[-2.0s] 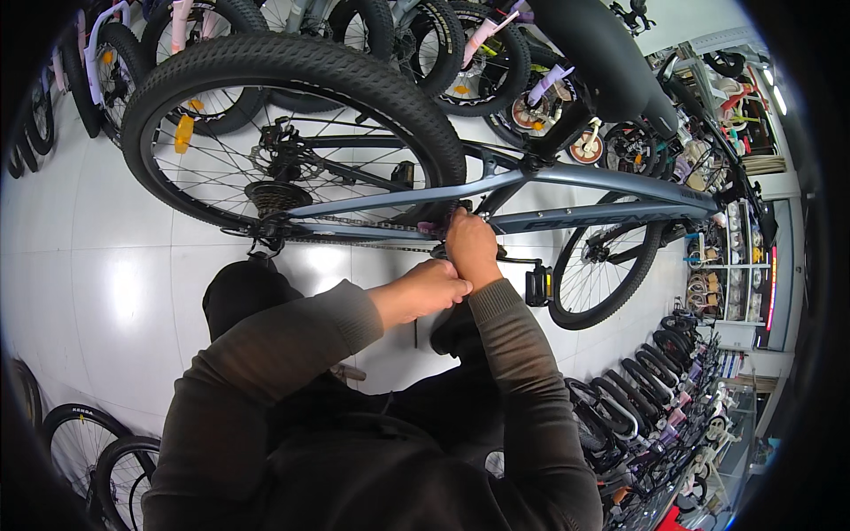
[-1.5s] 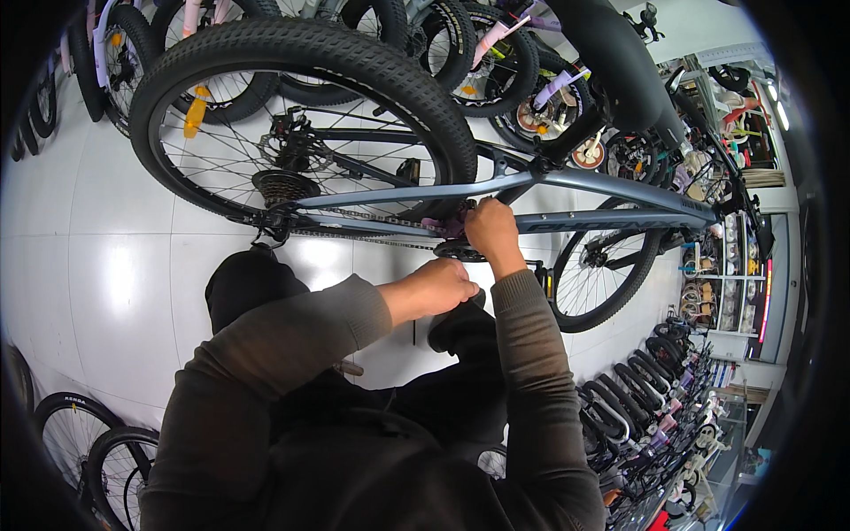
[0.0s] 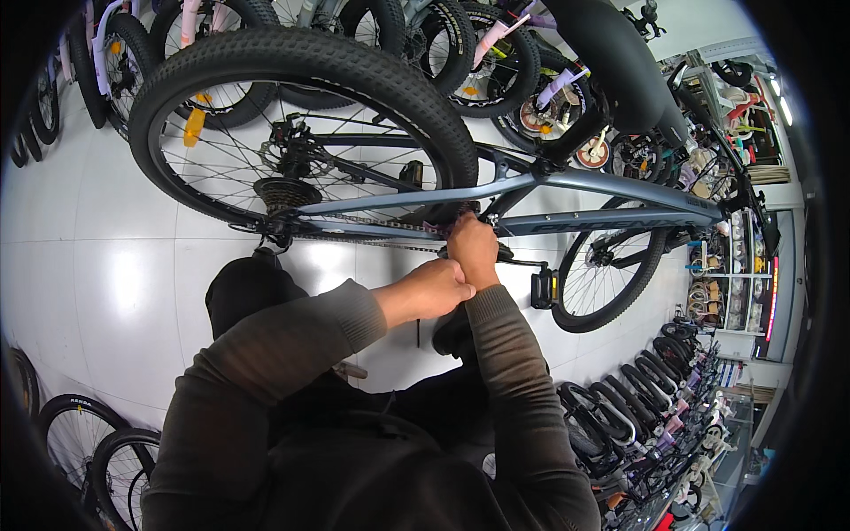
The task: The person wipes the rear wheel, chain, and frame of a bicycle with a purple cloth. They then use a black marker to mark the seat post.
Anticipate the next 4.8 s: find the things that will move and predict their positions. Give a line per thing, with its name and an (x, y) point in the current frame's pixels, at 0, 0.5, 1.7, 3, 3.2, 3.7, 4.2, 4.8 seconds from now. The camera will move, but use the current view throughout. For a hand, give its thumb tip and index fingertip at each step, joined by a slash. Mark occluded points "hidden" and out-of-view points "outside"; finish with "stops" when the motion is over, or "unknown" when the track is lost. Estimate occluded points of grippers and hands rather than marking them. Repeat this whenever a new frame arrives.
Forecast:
purple cloth: (445, 223) (449, 227) (482, 248) (399, 276) (410, 237) (380, 245) (332, 242) (350, 244)
yellow-handled screwdriver: hidden hidden (542, 274) (391, 264) (268, 162) (272, 143) (283, 140) (290, 140)
left hand: (472, 295)/(460, 294) (466, 292)/(454, 291) (471, 251)/(475, 244) (363, 222)/(400, 217) (216, 97)/(291, 114) (228, 72)/(293, 96) (243, 70)/(302, 94) (257, 71)/(314, 100)
right hand: (461, 223)/(464, 227) (460, 218)/(465, 223) (539, 268)/(532, 270) (427, 254)/(402, 245) (429, 235)/(419, 225) (396, 243)/(395, 222) (357, 237)/(349, 226) (366, 241)/(356, 225)

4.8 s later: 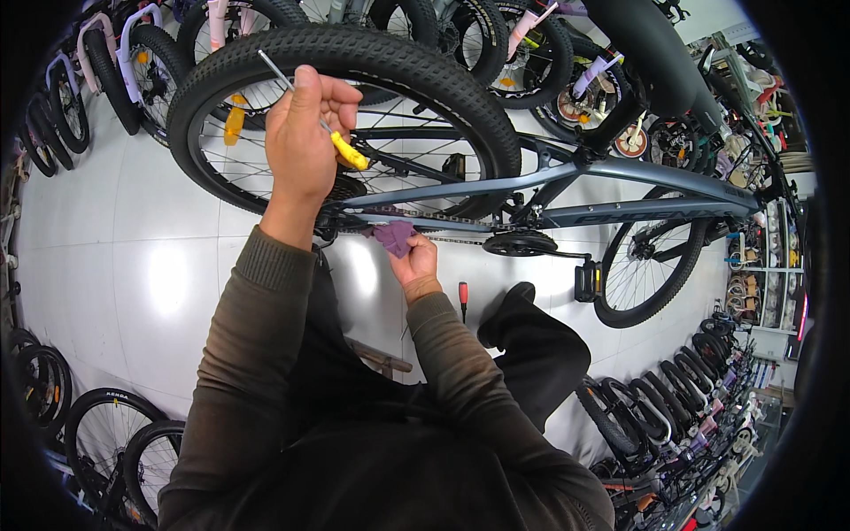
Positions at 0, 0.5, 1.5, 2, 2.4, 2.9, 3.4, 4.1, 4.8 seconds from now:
purple cloth: (394, 238) (393, 237) (453, 230) (365, 241) (378, 257) (343, 222) (348, 251) (589, 180) (535, 135)
yellow-handled screwdriver: (333, 135) (342, 138) (350, 141) (348, 138) (328, 134) (323, 136) (331, 134) (468, 176) (460, 176)
left hand: (295, 70)/(353, 95) (307, 71)/(360, 98) (321, 73)/(368, 105) (313, 70)/(363, 97) (288, 69)/(343, 94) (279, 73)/(335, 93) (298, 75)/(344, 102) (465, 192)/(461, 175) (456, 189)/(444, 182)
right hand: (410, 234)/(400, 218) (413, 230)/(396, 210) (473, 236)/(467, 213) (384, 234)/(370, 211) (390, 252)/(385, 234) (351, 234)/(340, 216) (367, 250)/(362, 231) (600, 181)/(599, 156) (578, 134)/(622, 122)

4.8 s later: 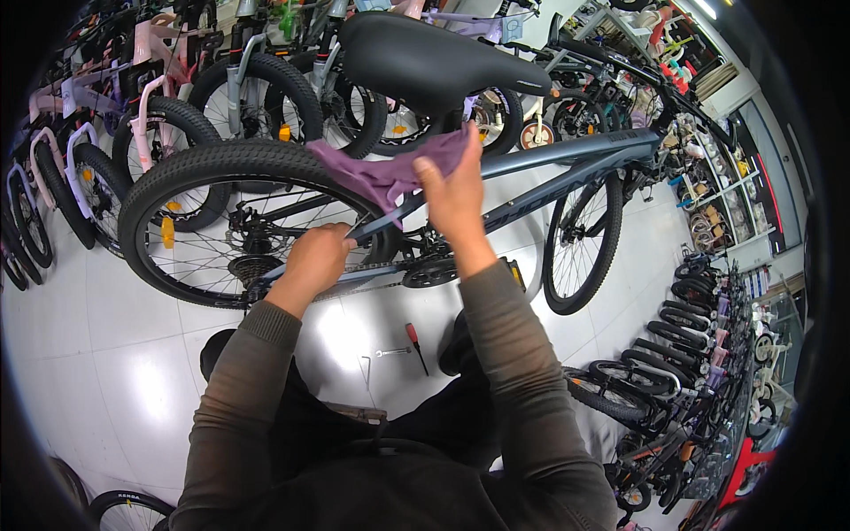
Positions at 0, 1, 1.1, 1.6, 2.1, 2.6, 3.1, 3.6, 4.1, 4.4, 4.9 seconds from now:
purple cloth: (396, 173) (483, 153) (462, 128) (474, 124) (398, 201) (435, 140) (377, 123) (482, 102) (485, 94) (532, 115) (423, 101)
right hand: (432, 157)/(472, 128) (481, 130)/(493, 109) (438, 136)/(464, 110) (437, 118)/(489, 73) (401, 177)/(402, 152) (420, 112)/(459, 84) (368, 95)/(395, 43) (438, 95)/(479, 45) (501, 38)/(505, 41) (505, 23)/(509, 35) (307, 23)/(327, 19)

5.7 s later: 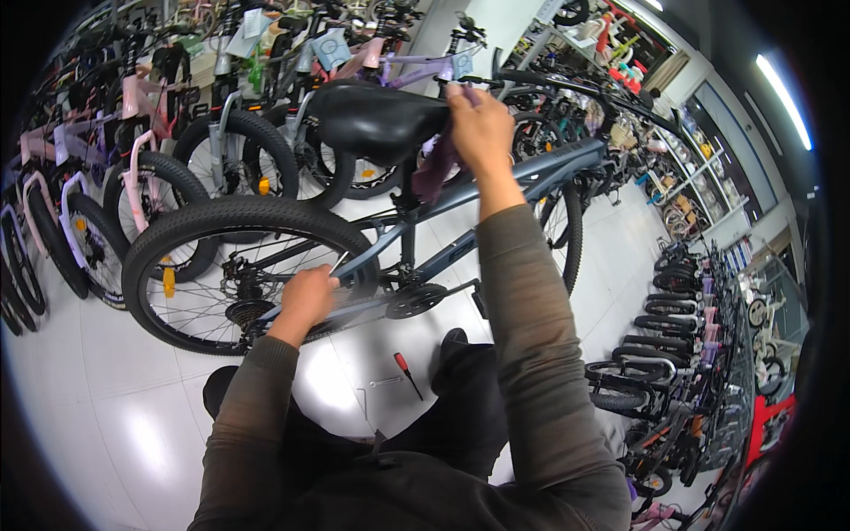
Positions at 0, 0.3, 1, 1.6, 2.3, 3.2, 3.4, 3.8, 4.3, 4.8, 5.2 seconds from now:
purple cloth: (438, 159) (364, 117) (360, 277) (354, 277) (355, 277) (358, 278) (354, 280) (345, 279) (334, 275) stops
yellow-handled screwdriver: (336, 264) (335, 264) (331, 263) (325, 261) (326, 261) (330, 262) (325, 261) (321, 262) stops
left hand: (335, 280)/(327, 279) (327, 276)/(323, 273) (354, 268)/(365, 265) (348, 267)/(357, 263) (351, 267)/(358, 262) (354, 271)/(361, 266) (350, 273)/(357, 267) (345, 273)/(345, 269) (336, 269)/(333, 264) stops
right hand: (447, 86)/(457, 92) (347, 121)/(362, 104) (388, 192)/(425, 145) (379, 165)/(396, 106) (382, 157)/(397, 105) (373, 161)/(393, 107) (379, 169)/(392, 110) (492, 265)/(494, 248) (563, 333)/(558, 331) (565, 320)/(561, 318) (575, 303)/(572, 300)

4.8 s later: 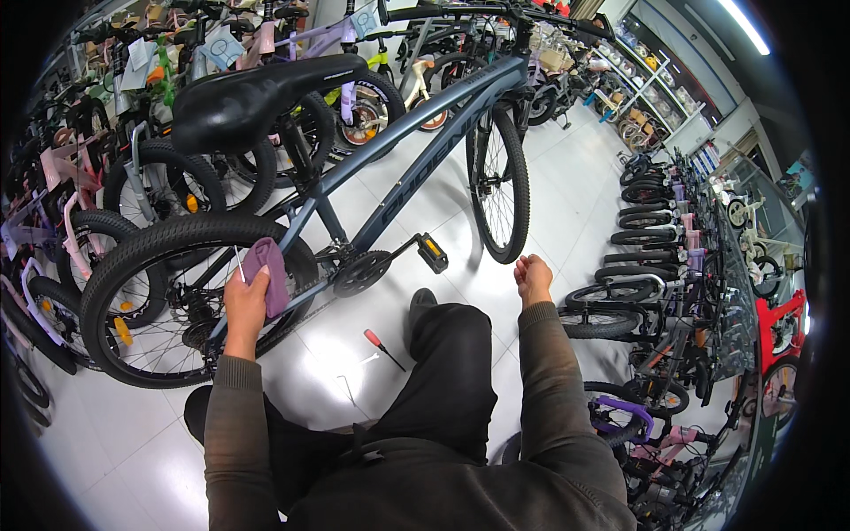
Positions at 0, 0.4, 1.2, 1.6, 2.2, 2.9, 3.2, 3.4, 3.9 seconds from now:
right hand: (531, 256)/(526, 255) (537, 237)/(533, 234) (560, 209)/(555, 208) (565, 204)/(561, 201) (567, 201)/(563, 200) (602, 187)/(599, 185) (603, 188)/(600, 186) (602, 188)/(600, 186) (614, 181)/(610, 179)

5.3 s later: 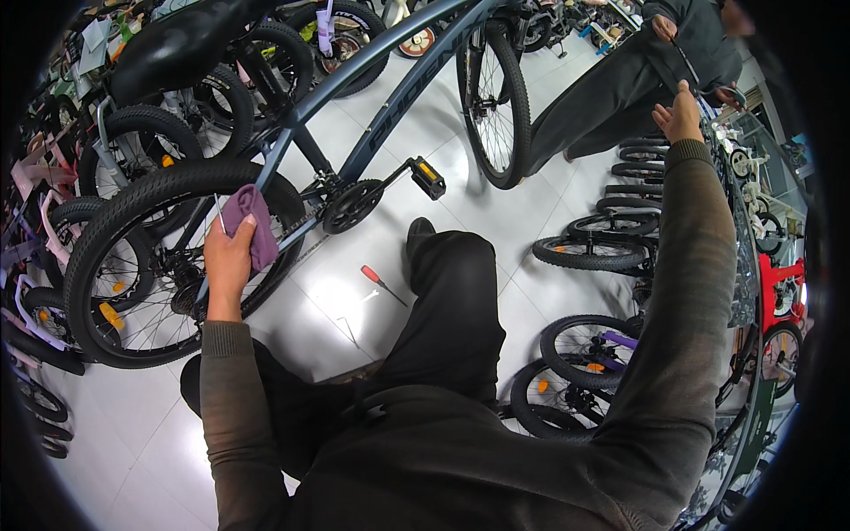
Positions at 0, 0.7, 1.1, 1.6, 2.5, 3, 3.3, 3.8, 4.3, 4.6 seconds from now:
purple cloth: (251, 223) (270, 227) (275, 237) (272, 238) (291, 269) (284, 267) (291, 272) (295, 258) (299, 280) (282, 278)
yellow-handled screwdriver: (220, 218) (238, 213) (234, 220) (234, 211) (258, 228) (253, 230) (257, 225) (276, 225) (252, 231) (238, 235)
black marker: (685, 64) (590, 104) (315, 156) (285, 202) (304, 190) (296, 196) (305, 189) (305, 189) (308, 192) (287, 185)
black marker cap: hidden hidden hidden hidden (345, 150) (339, 158) (346, 153) (345, 153) (345, 158) (376, 120)
left hand: (249, 216)/(243, 209) (266, 220)/(262, 210) (265, 232)/(268, 206) (269, 212)/(273, 211) (292, 238)/(298, 223) (283, 232)/(284, 231) (286, 228)/(296, 236) (293, 226)/(292, 230) (285, 233)/(299, 245) (265, 231)/(284, 245)
right hand: (680, 78)/(678, 94) (586, 82)/(570, 94) (316, 157)/(297, 172) (294, 207)/(290, 222) (316, 174)/(306, 177) (332, 152)/(317, 170) (346, 142)/(329, 162) (349, 134)/(332, 156) (367, 121)/(349, 140) (392, 104)/(365, 111)

